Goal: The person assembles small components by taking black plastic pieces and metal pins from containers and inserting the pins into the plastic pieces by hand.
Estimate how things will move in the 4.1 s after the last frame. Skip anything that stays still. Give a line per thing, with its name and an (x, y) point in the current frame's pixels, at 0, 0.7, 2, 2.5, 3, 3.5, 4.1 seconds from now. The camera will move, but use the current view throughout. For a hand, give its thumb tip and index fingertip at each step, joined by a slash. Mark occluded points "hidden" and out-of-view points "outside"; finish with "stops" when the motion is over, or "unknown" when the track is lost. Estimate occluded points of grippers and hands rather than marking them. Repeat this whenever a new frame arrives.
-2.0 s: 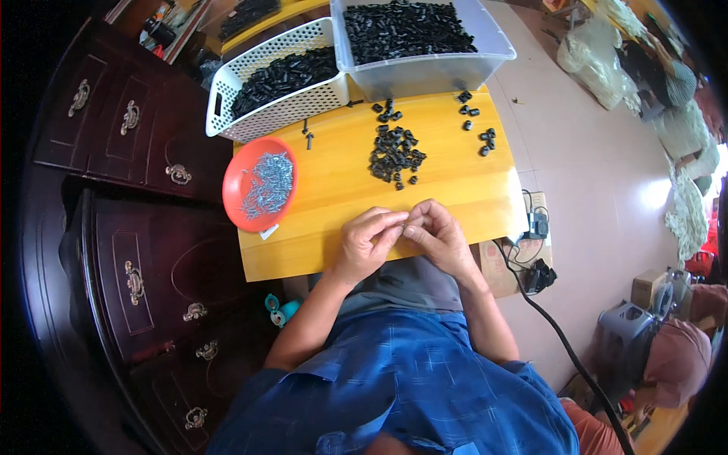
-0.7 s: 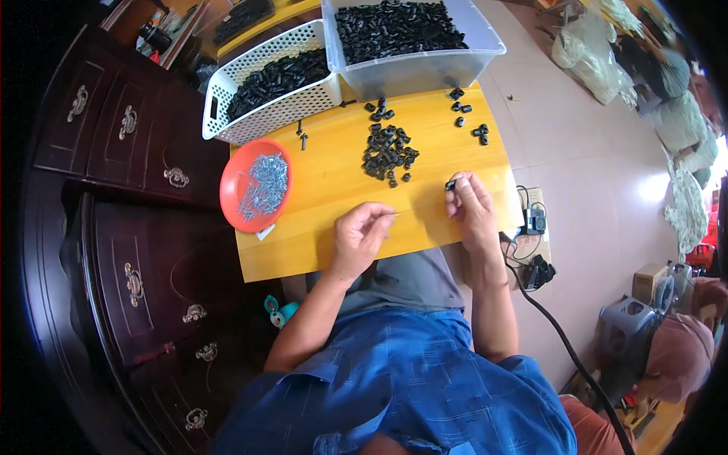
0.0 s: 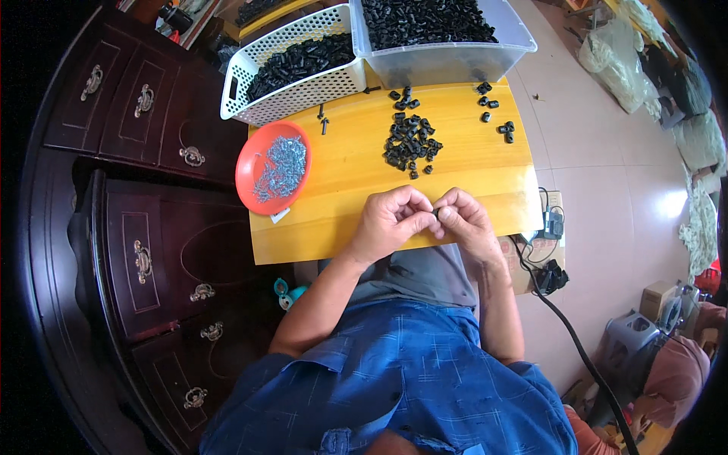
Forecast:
black plastic shell: (437, 213) (465, 192) (434, 200) (424, 201) (425, 203) (421, 201) (417, 196)
small black plastic insert: (428, 169) (429, 168) (430, 200) (420, 201) (421, 204) hidden hidden
left hand: (430, 215)/(430, 209) (429, 174)/(425, 167) (425, 198)/(426, 196) (415, 199)/(417, 199) (416, 203)/(418, 198) (416, 201)/(414, 201) (412, 198)/(422, 176)
right hand: (443, 206)/(438, 208) (476, 186)/(467, 185) (443, 196)/(440, 196) (429, 199)/(430, 203) (434, 198)/(434, 202) (425, 200)/(428, 205) (424, 196)/(421, 198)

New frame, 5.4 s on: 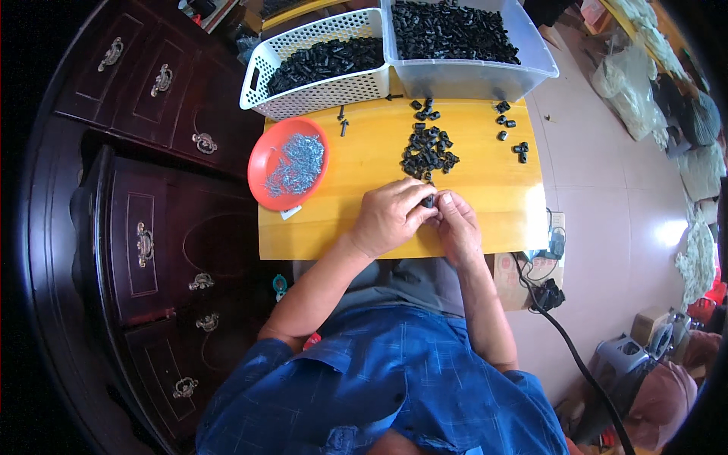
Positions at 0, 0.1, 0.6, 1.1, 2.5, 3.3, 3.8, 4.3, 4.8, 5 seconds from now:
black plastic shell: (522, 158) (522, 158) (522, 158) (524, 158) (512, 179) (510, 179) (487, 191) (459, 205) (443, 214) (443, 218)
left hand: (432, 209)/(431, 188) (430, 209)/(432, 188) (324, 80)/(315, 41) (403, 212)/(406, 197) (486, 127)/(494, 106) (472, 114)/(469, 112) (425, 193)/(424, 193) (423, 210)/(425, 204) (433, 213)/(436, 209) (435, 220)/(437, 212)
right hand: (449, 195)/(431, 201) (449, 196)/(432, 202) (478, 181)/(469, 183) (522, 162)/(526, 153) (507, 184)/(516, 176) (502, 183)/(511, 177) (502, 183)/(507, 183) (467, 203)/(460, 191) (447, 213)/(443, 205) (444, 218)/(439, 211)

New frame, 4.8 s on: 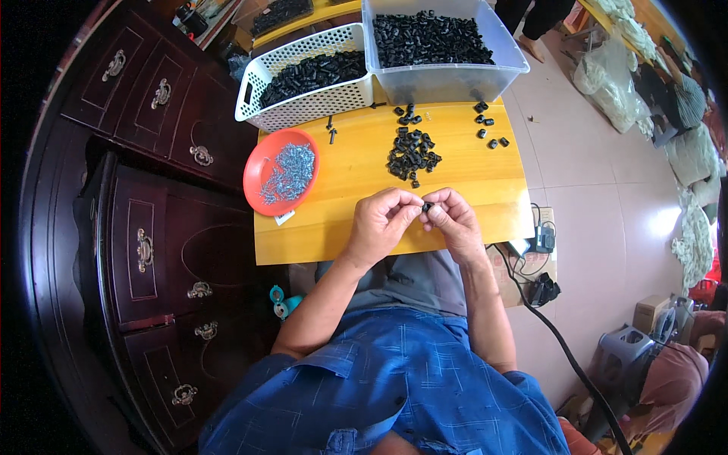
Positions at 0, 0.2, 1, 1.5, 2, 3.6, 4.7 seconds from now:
black plastic shell: (427, 207) (426, 211) (446, 191) (431, 190) (430, 194) (425, 202) (429, 192)
left hand: (417, 208)/(420, 203) (420, 214)/(421, 206) (417, 192)/(417, 185) (409, 187)/(410, 185) (418, 190)/(419, 191) (420, 204)/(409, 210) (423, 192)/(416, 197)
right hand: (431, 207)/(426, 200) (429, 212)/(423, 207) (454, 192)/(446, 184) (436, 192)/(433, 183) (433, 195)/(431, 190) (428, 204)/(431, 200) (432, 196)/(433, 192)

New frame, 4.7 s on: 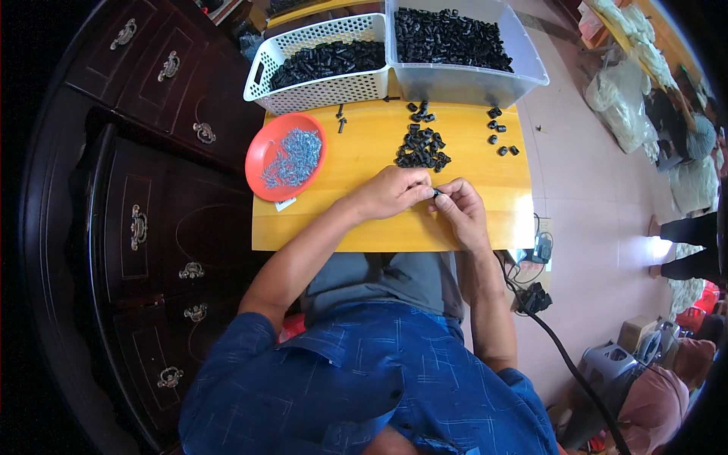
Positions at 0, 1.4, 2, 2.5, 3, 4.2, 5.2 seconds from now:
black plastic shell: (436, 192) (413, 185) hidden hidden hidden hidden hidden
black plastic shell: hidden hidden hidden hidden hidden (407, 167) (442, 191)
small metal pin: hidden hidden hidden hidden hidden (375, 171) (400, 185)
left hand: (430, 192)/(422, 196) (414, 195)/(414, 175) (330, 78)/(322, 43) (378, 187)/(382, 175) (379, 184)/(382, 177) (373, 175)/(372, 173) (396, 189)/(394, 185)
right hand: (439, 197)/(440, 193) (463, 178)/(448, 178) (452, 178)/(452, 176) (444, 121)/(447, 115) (444, 118)/(448, 118) (404, 171)/(408, 166) (447, 190)/(444, 184)

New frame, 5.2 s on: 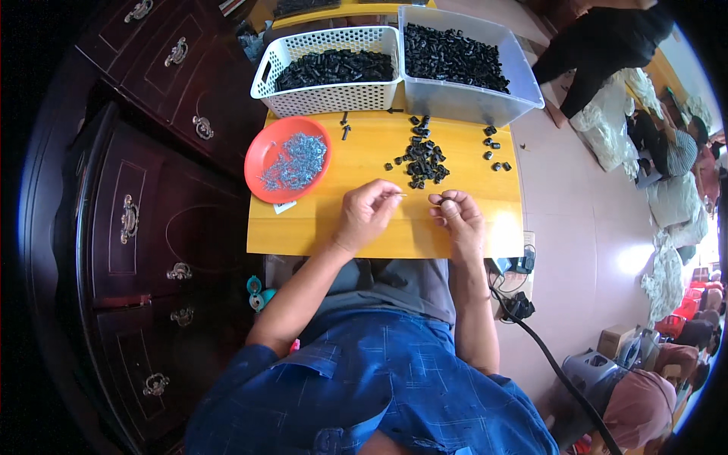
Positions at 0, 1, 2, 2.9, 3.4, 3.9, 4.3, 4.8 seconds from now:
black plastic shell: (440, 201) (432, 208) (434, 207) (431, 219) (439, 210) (439, 210) (438, 208) (433, 210)
small metal pin: (402, 195) (426, 209) (424, 203) hidden hidden hidden hidden hidden
left hand: (397, 198)/(395, 194) (422, 211)/(422, 208) (417, 205)/(415, 201) (428, 222)/(421, 219) (419, 194)/(409, 184) (402, 197)/(400, 196) (414, 204)/(415, 200) (422, 206)/(422, 204)
right hand: (445, 201)/(442, 195) (436, 210)/(433, 205) (435, 212)/(433, 201) (433, 221)/(432, 215) (442, 213)/(441, 205) (442, 212)/(440, 205) (442, 211)/(440, 203) (436, 214)/(435, 206)

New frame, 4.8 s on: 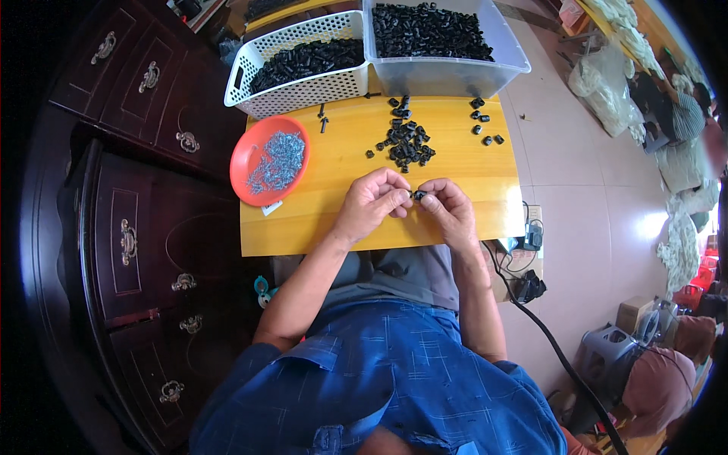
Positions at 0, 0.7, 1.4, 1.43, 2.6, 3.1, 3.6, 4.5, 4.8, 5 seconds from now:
black plastic shell: (420, 195) (416, 204) (404, 203) (401, 204) (403, 193) (402, 198) hidden hidden hidden hidden
left hand: (406, 191)/(407, 189) (409, 201)/(409, 200) (400, 197)/(403, 193) (401, 197)/(404, 191) (405, 200)/(406, 182) (401, 209)/(400, 195) (303, 87)/(294, 61) (277, 186)/(266, 154) (275, 182)/(271, 161) (268, 178)/(271, 161)
right hand: (424, 198)/(422, 190) (422, 205)/(420, 200) (407, 203)/(403, 198) (406, 203)/(401, 198) (413, 189)/(403, 195) (405, 203)/(401, 209) (402, 206)/(400, 204) stops

